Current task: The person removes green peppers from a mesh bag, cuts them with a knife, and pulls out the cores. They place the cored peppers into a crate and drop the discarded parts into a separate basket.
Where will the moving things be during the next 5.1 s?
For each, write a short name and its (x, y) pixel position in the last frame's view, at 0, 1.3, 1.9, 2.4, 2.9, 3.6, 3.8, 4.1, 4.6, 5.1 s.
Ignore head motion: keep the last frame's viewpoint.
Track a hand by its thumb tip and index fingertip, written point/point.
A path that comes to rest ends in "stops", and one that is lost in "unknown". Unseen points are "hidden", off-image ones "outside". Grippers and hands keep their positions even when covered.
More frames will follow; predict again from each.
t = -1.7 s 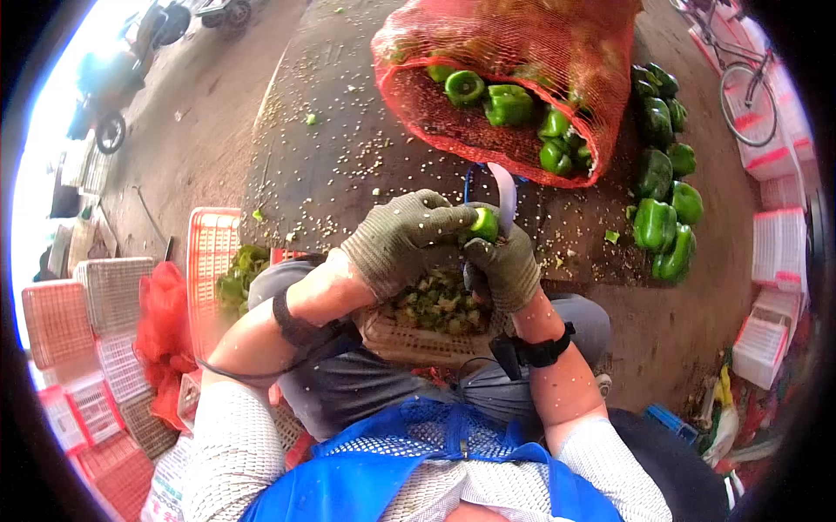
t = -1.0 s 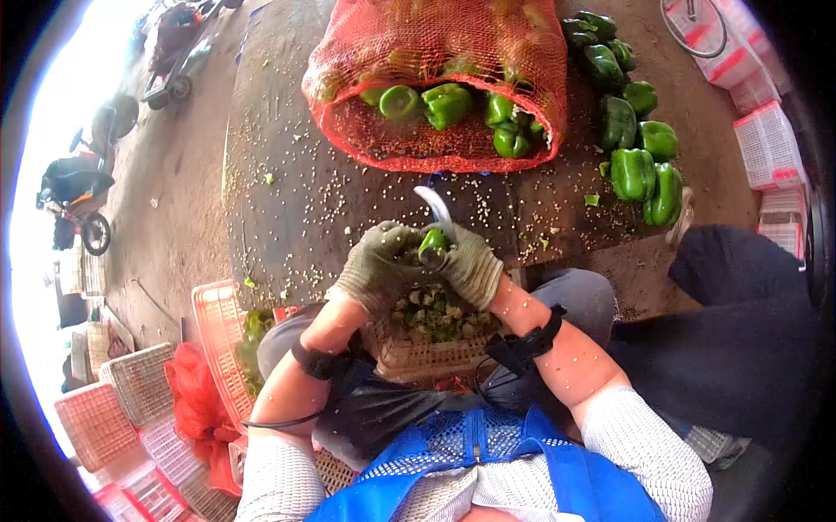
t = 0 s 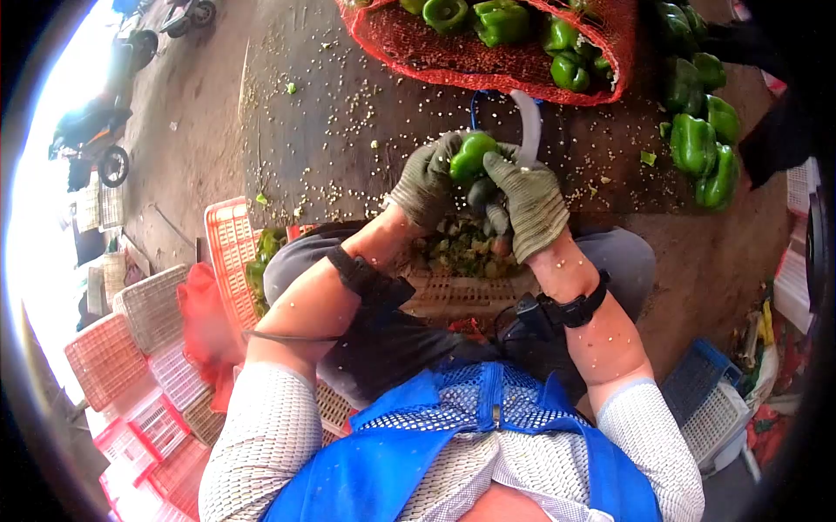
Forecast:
curved knife: (529, 130) (504, 126) (498, 127) (495, 126) (505, 132) (560, 108) (554, 112) (525, 116) (529, 154) (553, 136)
small green pepper: (473, 157) (490, 163) (489, 168) (487, 165) (490, 171) (510, 156) (507, 154) (486, 172) (210, 294) hidden
left hand: (454, 134)/(490, 148) (478, 210)/(490, 179) (484, 214)/(493, 180) (481, 210)/(492, 183) (486, 218)/(499, 191) (447, 131)/(444, 126) (458, 161)/(441, 93) (491, 206)/(510, 135) (211, 301)/(208, 274) (460, 295)/(471, 266)
right hand: (493, 147)/(480, 157) (468, 188)/(476, 106) (459, 192)/(467, 152) (460, 191)/(465, 141) (464, 202)/(466, 148) (513, 152)/(501, 122) (515, 146)/(500, 127) (491, 156)/(480, 146) (501, 206)/(466, 169) (506, 188)/(493, 142)

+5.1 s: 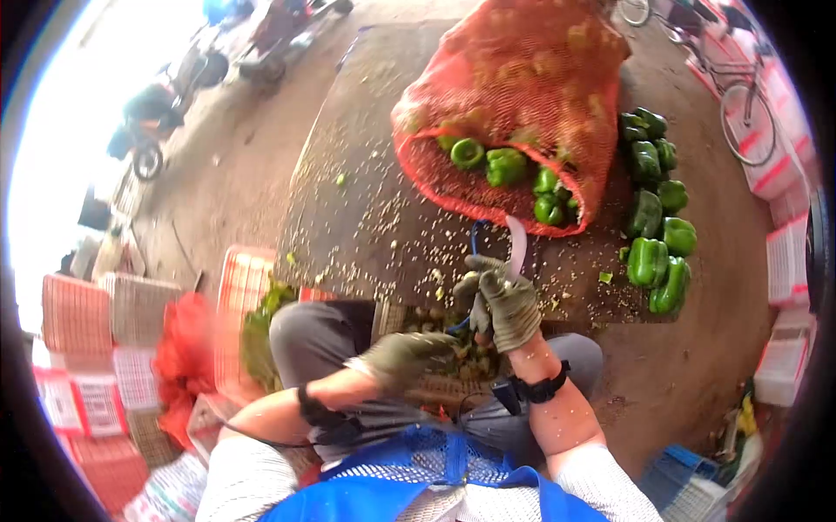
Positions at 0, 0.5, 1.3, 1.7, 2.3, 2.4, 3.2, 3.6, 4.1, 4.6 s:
curved knife: (517, 251) (540, 247) (537, 246) (488, 255) (459, 268) (452, 267) (485, 236) (497, 229) (491, 236) (526, 226)
blocky green pepper: (506, 167) (517, 169) (455, 190) (464, 246) (453, 230) (447, 225) (452, 259) (461, 260) (456, 251) (494, 265)
left hand: (439, 359)/(450, 340) (531, 183)/(538, 171) (485, 202)/(468, 165) (479, 272)/(471, 205) (456, 206)/(457, 199) (438, 198)/(450, 201) (438, 205)/(480, 241) (477, 261)/(467, 230) (436, 213)/(462, 227) (395, 191)/(436, 211)
right hand: (482, 278)/(480, 252) (510, 259)/(498, 254) (508, 262)/(503, 257) (469, 278)/(462, 270) (439, 286)/(439, 282) (437, 290)/(436, 286) (445, 276)/(480, 223) (452, 266)/(479, 222) (461, 257)/(482, 224) (489, 253)/(487, 229)

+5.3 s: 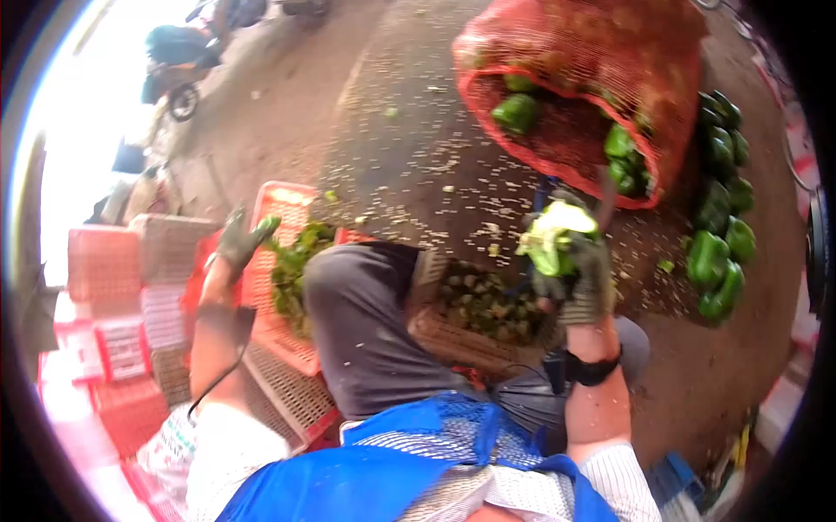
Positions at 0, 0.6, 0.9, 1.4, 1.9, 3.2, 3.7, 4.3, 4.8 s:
curved knife: (606, 202) (573, 209) (572, 197) (598, 191) (592, 195) hidden hidden (550, 197) (578, 194)
blocky green pepper: (556, 238) (545, 242) (547, 229) (573, 211) (567, 209) (530, 237) (534, 238) (532, 230) (559, 229)
left hand: (271, 216)/(264, 201) (510, 269)/(542, 226) (518, 250)/(542, 208) (556, 228)/(576, 193) (544, 219)/(553, 200) (537, 240)/(541, 240) (553, 235)/(553, 242) (537, 206)/(542, 245) (559, 228)/(558, 232)
right hand: (570, 236)/(558, 204) (537, 237)/(538, 212) (537, 223)/(535, 199) (552, 206)/(556, 181) (548, 208)/(558, 191) (507, 254)/(545, 194) (507, 250)/(538, 202) (498, 253)/(546, 187) (523, 248)/(570, 179)

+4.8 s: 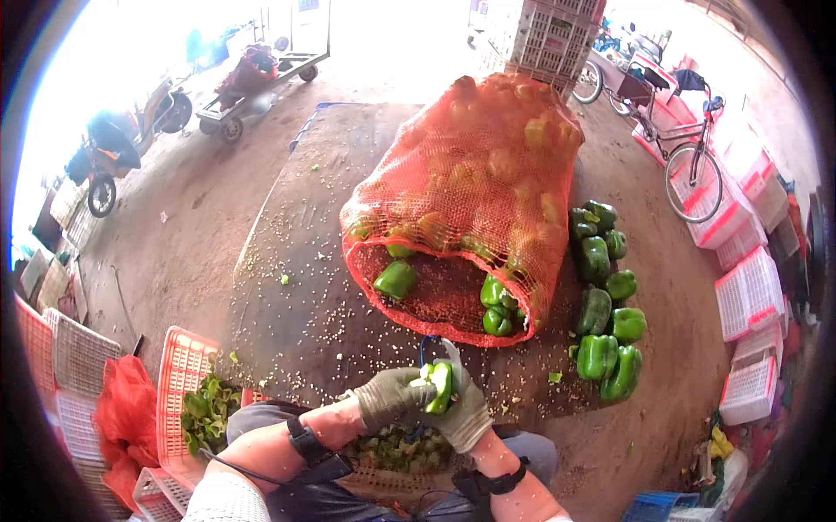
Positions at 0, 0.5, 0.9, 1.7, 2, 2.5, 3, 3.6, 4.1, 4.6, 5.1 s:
curved knife: (452, 356) (444, 353) (441, 367) (448, 375) (447, 373) (465, 353) (487, 355) (534, 366) (533, 371) (426, 465) (263, 492)
blocky green pepper: (439, 388) (423, 375) (419, 378) (436, 394) (436, 403) (441, 380) (460, 373) (500, 380) (503, 386) (399, 491) (197, 481)
left hand: (437, 389)/(440, 388) (421, 373)/(419, 374) (410, 366)/(421, 376) (439, 422)/(449, 393) (417, 434)/(430, 401) (392, 370)/(383, 350) (422, 403)/(428, 392) (406, 392)/(411, 378) (427, 480)/(443, 467) (392, 518)/(399, 500) (215, 500)/(201, 492)
right hand: (410, 408)/(443, 345) (401, 391)/(421, 345) (396, 410)/(433, 345) (409, 424)/(444, 356) (409, 431)/(437, 365) (428, 393)/(433, 371) (457, 372)/(457, 362) (496, 380)/(481, 380) (492, 394)/(500, 368) (384, 510)/(397, 452) outside/(272, 475)

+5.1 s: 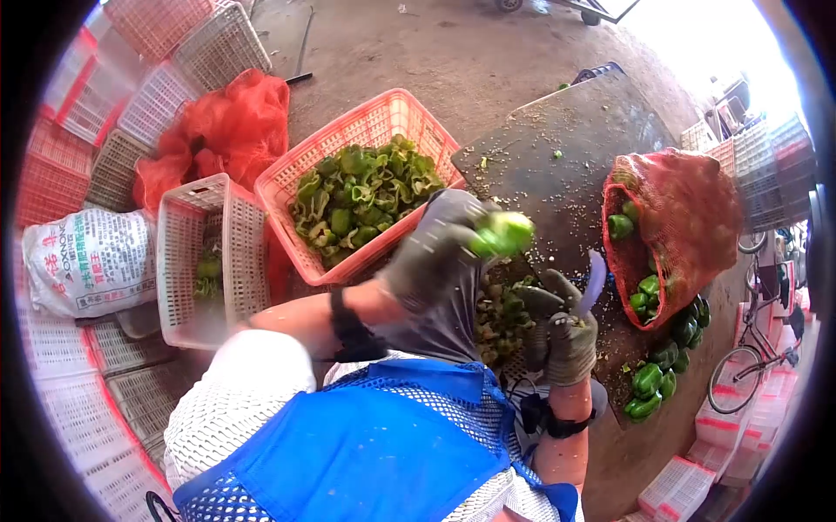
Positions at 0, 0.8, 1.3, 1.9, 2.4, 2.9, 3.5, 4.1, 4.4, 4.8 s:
curved knife: (592, 287) (650, 308) (648, 313) (645, 336) (632, 320) (637, 316) (635, 301) (598, 281) (624, 292) (631, 294)
large light green pepper: hidden hidden hidden (632, 207) (613, 220) (605, 225) (631, 273) (646, 246) (628, 233) (613, 283)
left hand: (485, 264)/(497, 249) (575, 381)/(567, 385) (614, 292)/(615, 291) (645, 192)/(644, 187) (636, 212)/(636, 199) (608, 240)/(627, 229) (642, 304)/(651, 260) (673, 237)/(667, 234) (652, 208)/(651, 226) (649, 281)/(630, 282)
right hand: (563, 316)/(553, 278) (623, 313)/(618, 296) (633, 317)/(630, 306) (638, 340)/(635, 330) (624, 330)/(622, 320) (624, 324)/(622, 318) (621, 311)/(623, 301) (584, 286)/(580, 286) (603, 292)/(599, 288) (604, 297)/(623, 287)

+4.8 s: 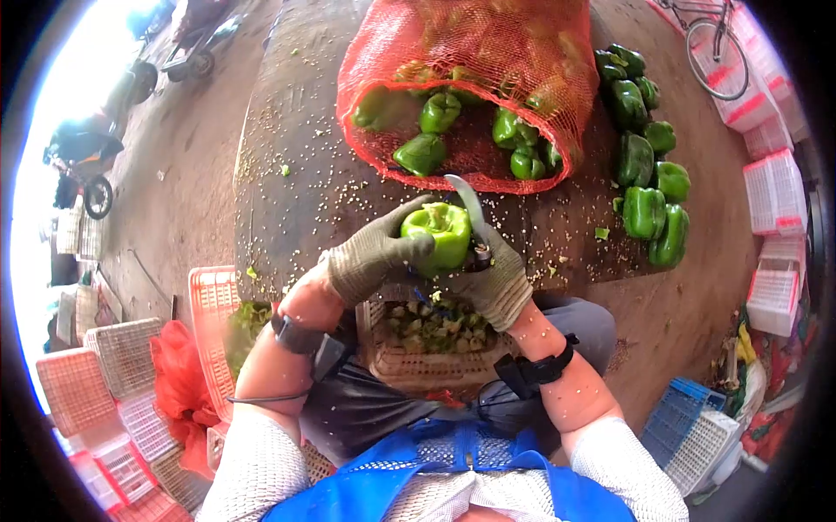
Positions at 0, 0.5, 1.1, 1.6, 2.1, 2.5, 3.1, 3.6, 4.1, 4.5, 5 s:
curved knife: (474, 215) (480, 234) (510, 186) (448, 201) (292, 247) (360, 176) (451, 200) (446, 207) (450, 208) (492, 168) (488, 169)
large light green pepper: (436, 236) (457, 262) (356, 230) (469, 390) (332, 374) (350, 191) (433, 219) (429, 225) (432, 255) (448, 222) (458, 235)
left hand: (429, 230)/(451, 212) (460, 273)/(467, 233) (327, 225)/(386, 193) (461, 423)/(513, 379) (294, 421)/(320, 333) (308, 188)/(321, 175) (430, 245)/(432, 215) (449, 254)/(436, 224) (449, 296)/(448, 244) (393, 218)/(392, 220) (427, 257)/(427, 219)
right hand: (434, 277)/(457, 219) (452, 289)/(466, 239) (478, 248)/(466, 226) (436, 250)/(427, 251) (290, 282)/(300, 262) (345, 237)/(351, 205) (427, 242)/(433, 211) (422, 257)/(442, 207) (424, 274)/(416, 231) (455, 214)/(442, 200) (483, 231)/(449, 209)

